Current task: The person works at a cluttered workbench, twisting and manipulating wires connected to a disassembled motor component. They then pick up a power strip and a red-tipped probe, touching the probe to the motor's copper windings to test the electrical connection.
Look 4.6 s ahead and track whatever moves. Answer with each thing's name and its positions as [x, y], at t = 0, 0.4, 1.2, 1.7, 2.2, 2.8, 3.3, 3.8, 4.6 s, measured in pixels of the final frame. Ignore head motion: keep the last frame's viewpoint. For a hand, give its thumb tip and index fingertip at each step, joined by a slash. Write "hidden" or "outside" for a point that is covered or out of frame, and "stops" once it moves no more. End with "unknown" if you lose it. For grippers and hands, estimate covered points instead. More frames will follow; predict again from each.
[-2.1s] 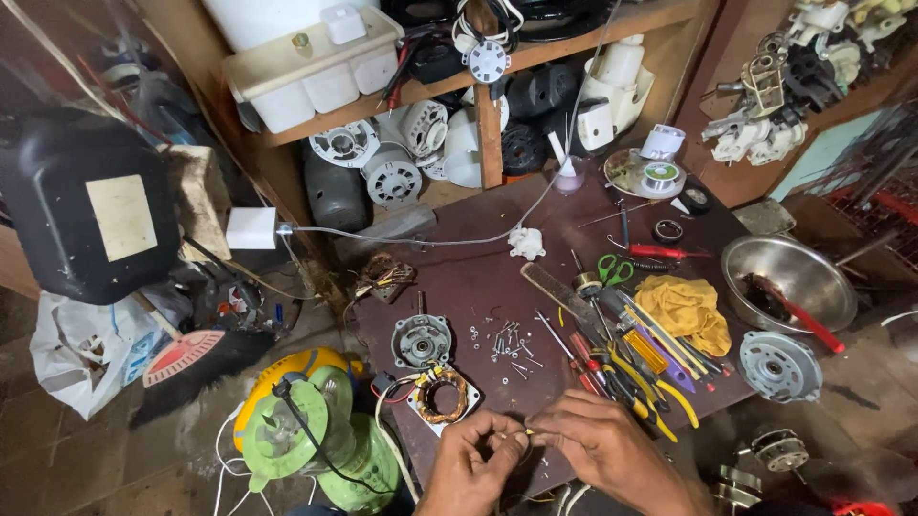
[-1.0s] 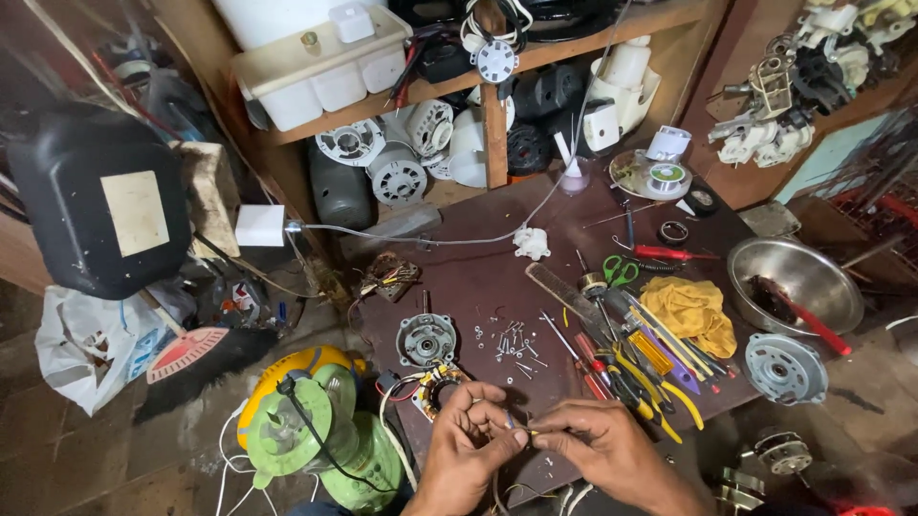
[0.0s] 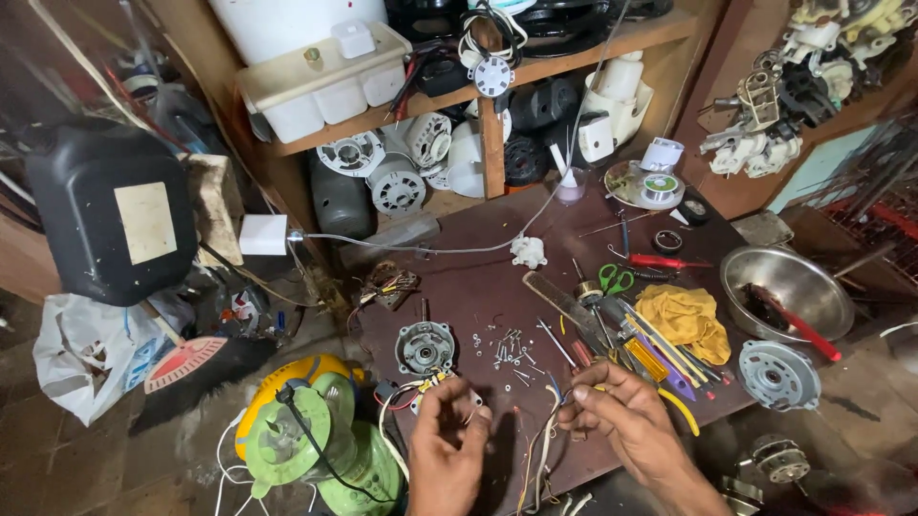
white power cord with plug and yellow-sleeved wire ends: [554, 410] [546, 426] [538, 459] [540, 463] [528, 473] [530, 450] [537, 462] [532, 463] [530, 451]
left hand: [490, 418]/[473, 388] [519, 425]/[520, 421] [535, 441]/[532, 454] [536, 453]/[544, 468] [531, 468]/[519, 497] [530, 446]/[535, 447] [529, 459]/[529, 456] [528, 455]/[537, 453] [521, 447]/[521, 448]
right hand: [577, 392]/[577, 390] [563, 409]/[568, 407] [544, 446]/[531, 427] [558, 444]/[542, 446] [546, 461]/[528, 459] [544, 439]/[537, 437] [539, 453]/[549, 457] [561, 444]/[535, 442] [545, 440]/[542, 428]

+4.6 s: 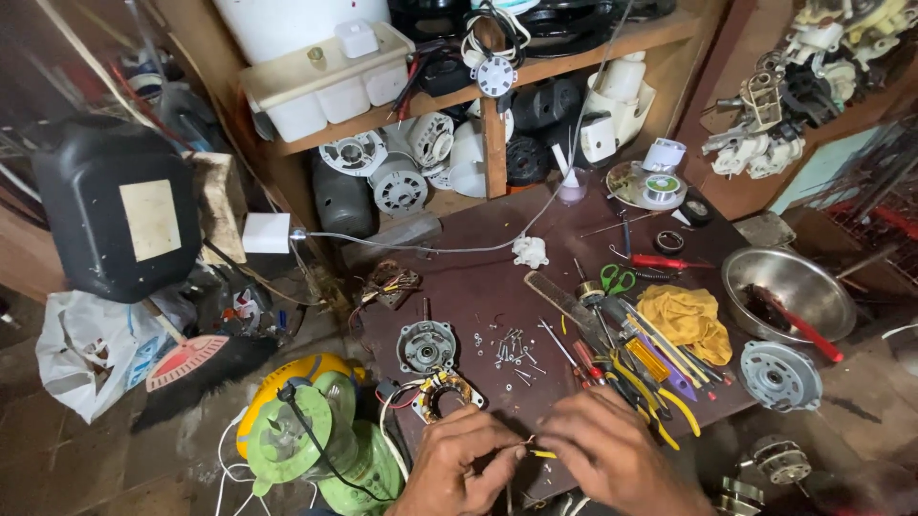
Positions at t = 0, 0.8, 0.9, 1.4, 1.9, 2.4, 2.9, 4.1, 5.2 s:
white power cord with plug and yellow-sleeved wire ends: [532, 449] [532, 451] [533, 453] [538, 461] [531, 453] [531, 452] [529, 451] [531, 471] [520, 421]
left hand: [524, 445]/[524, 445] [526, 455]/[529, 450] [525, 447]/[528, 442] [534, 455]/[532, 442] [526, 445]/[524, 449] [526, 446]/[528, 446] [527, 448]/[526, 448] [531, 461]/[527, 471] [520, 425]/[522, 421]
right hand: [547, 438]/[544, 426] [541, 452]/[543, 456] [546, 446]/[538, 432] [536, 447]/[548, 459] [549, 445]/[539, 438] [540, 451]/[536, 435] [534, 449]/[541, 452] [549, 450]/[526, 447] [587, 344]/[576, 338]

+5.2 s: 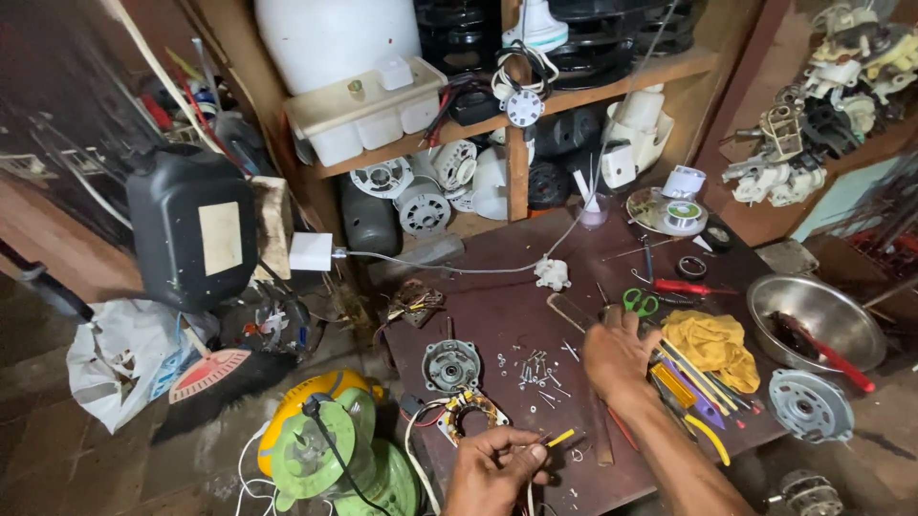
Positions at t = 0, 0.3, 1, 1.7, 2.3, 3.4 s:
white power cord with plug and yellow-sleeved wire ends: [545, 444] [540, 436] [540, 426] [542, 428] [539, 439] [545, 448]
left hand: [545, 448]/[547, 444] [539, 439]/[539, 431] [532, 434]/[536, 430] [536, 436]/[539, 433] [541, 444]/[541, 436] [540, 448]/[507, 432]
right hand: [610, 369]/[598, 362] [601, 372]/[593, 361] [563, 422]/[555, 421] [559, 430]/[551, 432] [555, 437]/[546, 438] [559, 441]/[552, 443]

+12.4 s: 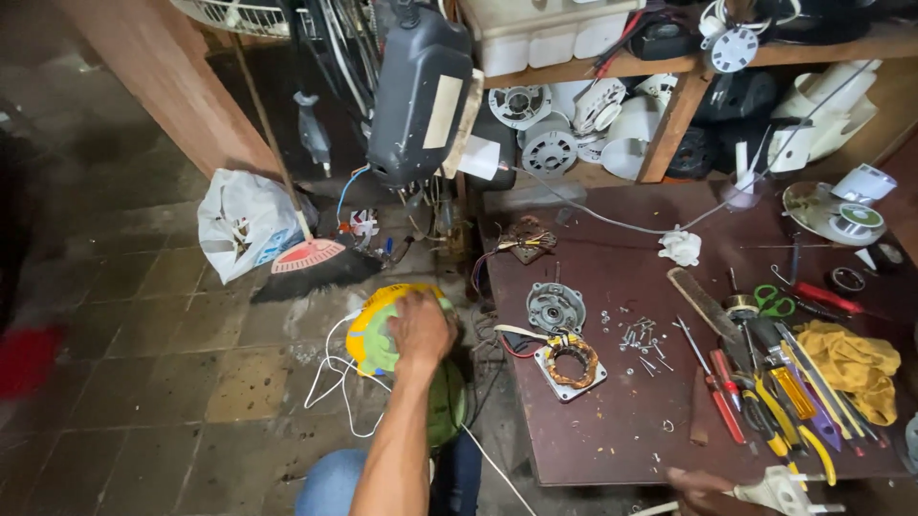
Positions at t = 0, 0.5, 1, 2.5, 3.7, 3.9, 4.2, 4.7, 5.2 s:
white power cord with plug and yellow-sleeved wire ends: hidden hidden [738, 415] [611, 301] [596, 260] [585, 217] [534, 170] [527, 159] [531, 177]
dirty beige power strip with white charger: [463, 126] [463, 126] [463, 126] [463, 126] [461, 122] [471, 122] [480, 141] [486, 143] [477, 147]
left hand: [438, 329]/[426, 300] [424, 338]/[408, 311] [426, 310]/[402, 292] [448, 207]/[444, 209] [432, 181]/[442, 157] [440, 177]/[458, 147] [438, 175]/[475, 158] [448, 172]/[481, 157] [442, 175]/[471, 154]

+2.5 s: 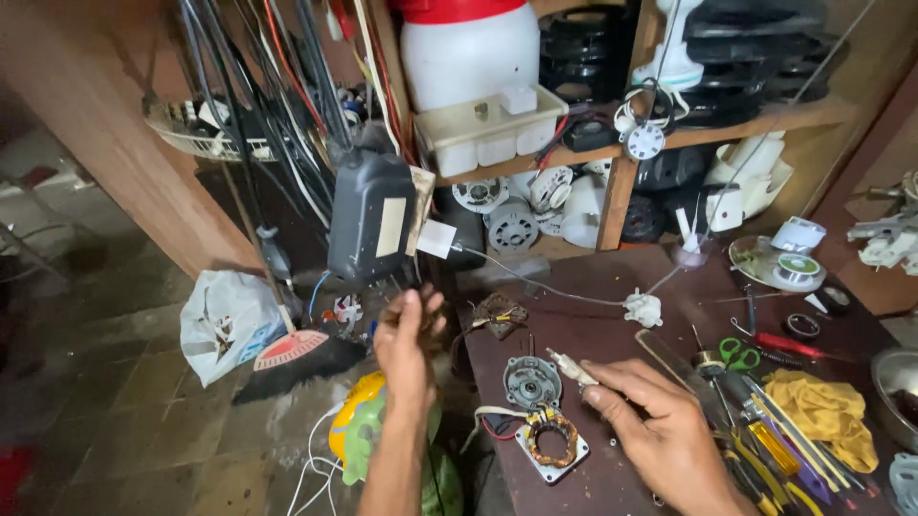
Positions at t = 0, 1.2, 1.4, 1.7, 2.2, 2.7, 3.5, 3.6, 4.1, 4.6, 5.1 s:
white power cord with plug and yellow-sleeved wire ends: [574, 371] [552, 333] [535, 296] [480, 260] [473, 251] [479, 266] [485, 355] stops
dirty beige power strip with white charger: [419, 212] [422, 217] [431, 216] [440, 232] [445, 234] [436, 238] [382, 249] [380, 246] [378, 254] [372, 254] [383, 257]
red test probe: [790, 347] [790, 347] [790, 347] [790, 347] [790, 347] [790, 347] [790, 347] [790, 347] [790, 347] [801, 328] [817, 301]
left hand: [413, 295]/[411, 296] [398, 272]/[408, 249] [406, 267]/[421, 238] [403, 266]/[437, 247] [412, 263]/[443, 246] [405, 266]/[432, 245] [372, 280]/[389, 253] [371, 282]/[390, 257] [370, 283]/[379, 258] [355, 287]/[376, 259] [360, 290]/[380, 262]
right hand: [591, 393]/[581, 363] [566, 357]/[561, 330] [545, 319]/[543, 292] [490, 275]/[485, 259] [477, 260]/[474, 246] [462, 260]/[464, 244] [742, 497]/[767, 469] [743, 508]/[762, 463] [867, 372]/[860, 366] [776, 350]/[761, 323] [798, 321]/[812, 305]

